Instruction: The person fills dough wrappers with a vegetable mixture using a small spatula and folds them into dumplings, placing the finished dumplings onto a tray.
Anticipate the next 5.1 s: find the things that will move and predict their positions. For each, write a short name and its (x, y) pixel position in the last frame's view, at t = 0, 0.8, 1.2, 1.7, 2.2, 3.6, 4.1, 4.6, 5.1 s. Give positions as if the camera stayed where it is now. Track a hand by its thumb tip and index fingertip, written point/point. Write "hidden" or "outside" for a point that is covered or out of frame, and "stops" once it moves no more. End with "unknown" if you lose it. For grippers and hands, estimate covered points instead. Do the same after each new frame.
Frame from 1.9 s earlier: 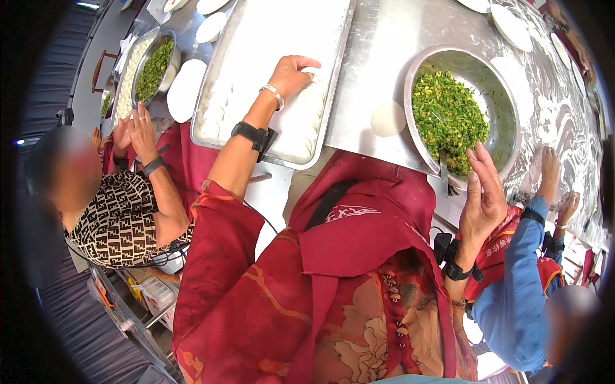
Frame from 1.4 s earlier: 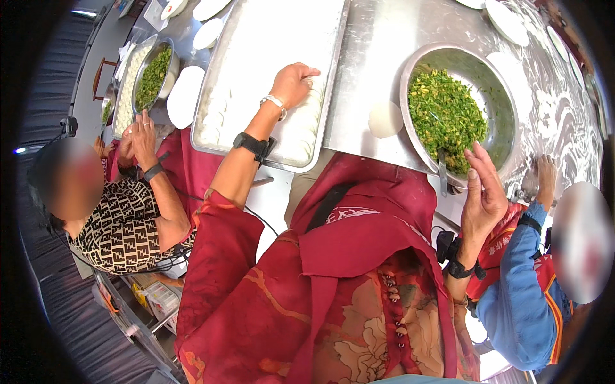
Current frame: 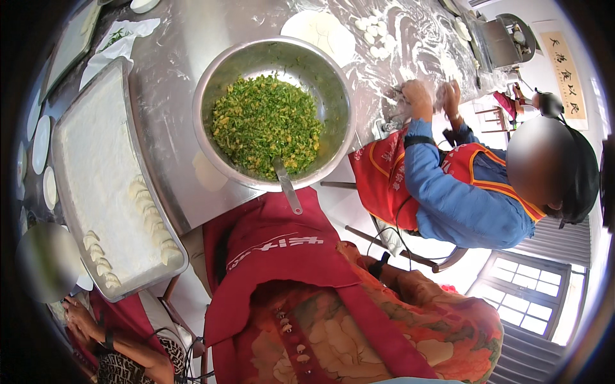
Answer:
round dough wrapper: (209, 171) (209, 171) (209, 171) (209, 171) (209, 171) (210, 164) (212, 176) (222, 204) (219, 212)
left hand: (176, 296)/(178, 296) (190, 310)/(190, 309) (219, 312)/(218, 311) (149, 269)/(147, 263) (148, 271)/(153, 263) (201, 159)/(189, 155) (204, 168)/(196, 160) (204, 203)/(208, 183) (207, 215)/(210, 191)
right hand: (335, 248)/(331, 248) (347, 266)/(345, 266) (357, 223)/(354, 223) (350, 114)/(352, 105) (369, 116)/(367, 112) (345, 115)/(340, 114) (342, 117)/(338, 115) (329, 137)/(319, 150) (330, 162)/(326, 172)

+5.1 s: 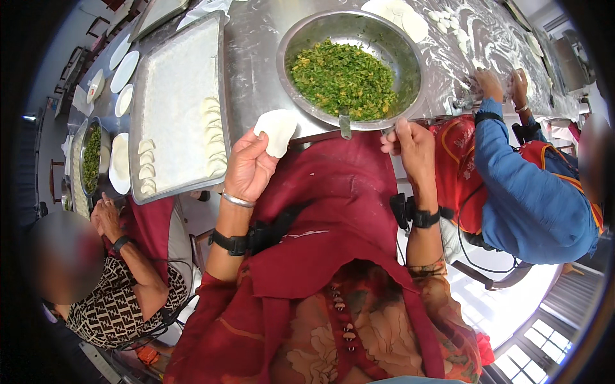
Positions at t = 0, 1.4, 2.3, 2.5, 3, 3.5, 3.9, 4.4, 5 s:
round dough wrapper: (276, 132) (306, 123) (285, 97) (294, 85) (307, 74) (312, 94) (314, 105) (317, 109) (310, 101)
small metal spatula: (345, 125) (390, 71) (359, 68) (363, 59) (321, 97) (355, 93) (356, 97) (360, 99) (390, 102)
left hand: (264, 133)/(274, 117) (286, 117)/(302, 106) (263, 89)/(280, 80) (275, 76)/(292, 69) (289, 65)/(306, 58) (282, 77)/(310, 72) (283, 86)/(316, 81) (284, 89)/(319, 86) (276, 85)/(309, 80)
right hand: (396, 118)/(392, 130) (387, 66)/(384, 65) (386, 67)/(378, 67) (393, 57)/(384, 57) (341, 113)/(334, 102) (386, 85)/(376, 81) (390, 87)/(379, 86) (393, 91)/(381, 88) (424, 108)/(415, 102)

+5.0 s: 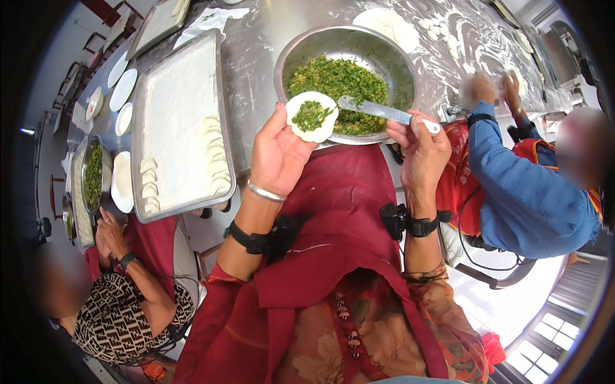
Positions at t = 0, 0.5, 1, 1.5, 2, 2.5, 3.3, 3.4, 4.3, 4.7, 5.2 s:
round dough wrapper: (311, 116) (321, 111) (325, 114) (325, 115) (327, 117) (331, 117) (340, 126) stops
small metal spatula: (387, 113) (391, 112) (388, 118) (396, 120) (399, 120) (397, 122) (394, 128) (397, 126) (398, 127) (387, 134) (404, 118)
left hand: (278, 102)/(309, 96) (290, 97)/(317, 92) (296, 98)/(321, 93) (295, 100)/(321, 93) (294, 100)/(321, 95) (300, 99)/(328, 94) (311, 106)/(341, 101) (312, 106)/(340, 102) (305, 106)/(335, 101) stops
right hand: (420, 116)/(411, 111) (424, 119)/(416, 113) (422, 123)/(413, 117) (429, 126)/(421, 119) (433, 127)/(425, 119) (432, 129)/(422, 121) (432, 139)/(424, 129) (435, 139)/(428, 128) (429, 140)/(424, 129) (420, 146)/(414, 134) (440, 135)/(433, 124)

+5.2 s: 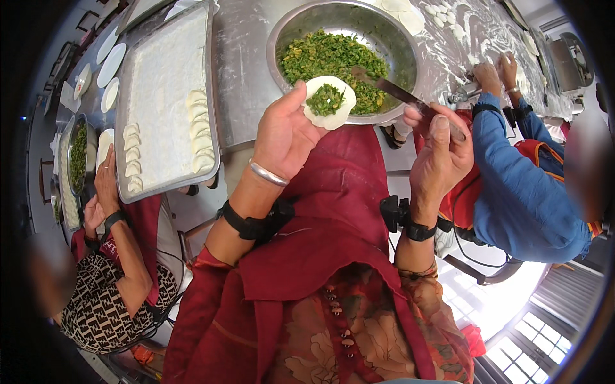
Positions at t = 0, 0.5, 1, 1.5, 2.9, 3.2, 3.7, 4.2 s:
round dough wrapper: (329, 102) (324, 98) (325, 99) (324, 99) (322, 106) (327, 105) (347, 116) (353, 118)
small metal spatula: (405, 97) (393, 104) (378, 109) (390, 106) (386, 100) (347, 120) hidden hidden
left hand: (300, 81)/(329, 80) (294, 78)/(324, 75) (296, 78)/(326, 75) (296, 80)/(325, 77) (301, 89)/(323, 83) (312, 97)/(328, 82) (335, 103)/(356, 92) (342, 101)/(366, 98)
right hand: (443, 119)/(436, 106) (428, 118)/(421, 108) (414, 121)/(407, 109) (430, 120)/(421, 109) (418, 112)/(415, 102) (356, 128)/(356, 115) (360, 134)/(363, 124) (366, 115)/(369, 110)

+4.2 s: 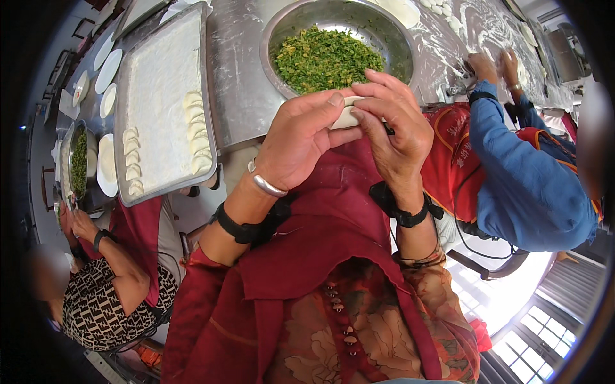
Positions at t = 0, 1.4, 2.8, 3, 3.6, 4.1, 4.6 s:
round dough wrapper: (346, 111) (333, 83) (339, 94) (338, 97) (344, 108) (340, 110) (343, 114)
left hand: (334, 94)/(359, 91) (322, 91)/(318, 64) (335, 104)/(330, 74) (337, 106)/(335, 75) (340, 115)/(339, 84) (343, 115)/(348, 91) (342, 119)/(343, 82)
right hand: (359, 108)/(362, 102) (357, 97)/(363, 81) (350, 104)/(359, 87) (352, 106)/(359, 94) (351, 117)/(355, 93) (353, 114)/(359, 104) (348, 124)/(349, 97)

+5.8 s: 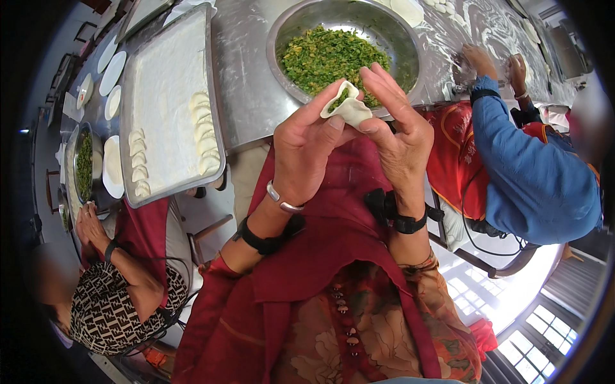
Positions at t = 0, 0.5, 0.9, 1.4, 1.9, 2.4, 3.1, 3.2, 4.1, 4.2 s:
round dough wrapper: (347, 106) (347, 115) (348, 118) (344, 119) (346, 118) (350, 123) (353, 132) (353, 131) (359, 135) (358, 130)
left hand: (339, 117)/(342, 83) (347, 126)/(347, 90) (345, 129)/(345, 95) (341, 123)/(340, 94) (342, 122)/(342, 91) (344, 126)/(347, 90) (345, 134)/(342, 92) (345, 131)/(343, 93) (351, 146)/(356, 113) (353, 142)/(355, 109)
right hand: (357, 115)/(364, 88) (351, 120)/(357, 107) (348, 125)/(349, 97) (347, 118)/(352, 105) (351, 116)/(355, 104) (350, 123)/(352, 98) (345, 127)/(345, 114) (348, 124)/(349, 111) (342, 141)/(340, 117) (344, 131)/(345, 104)

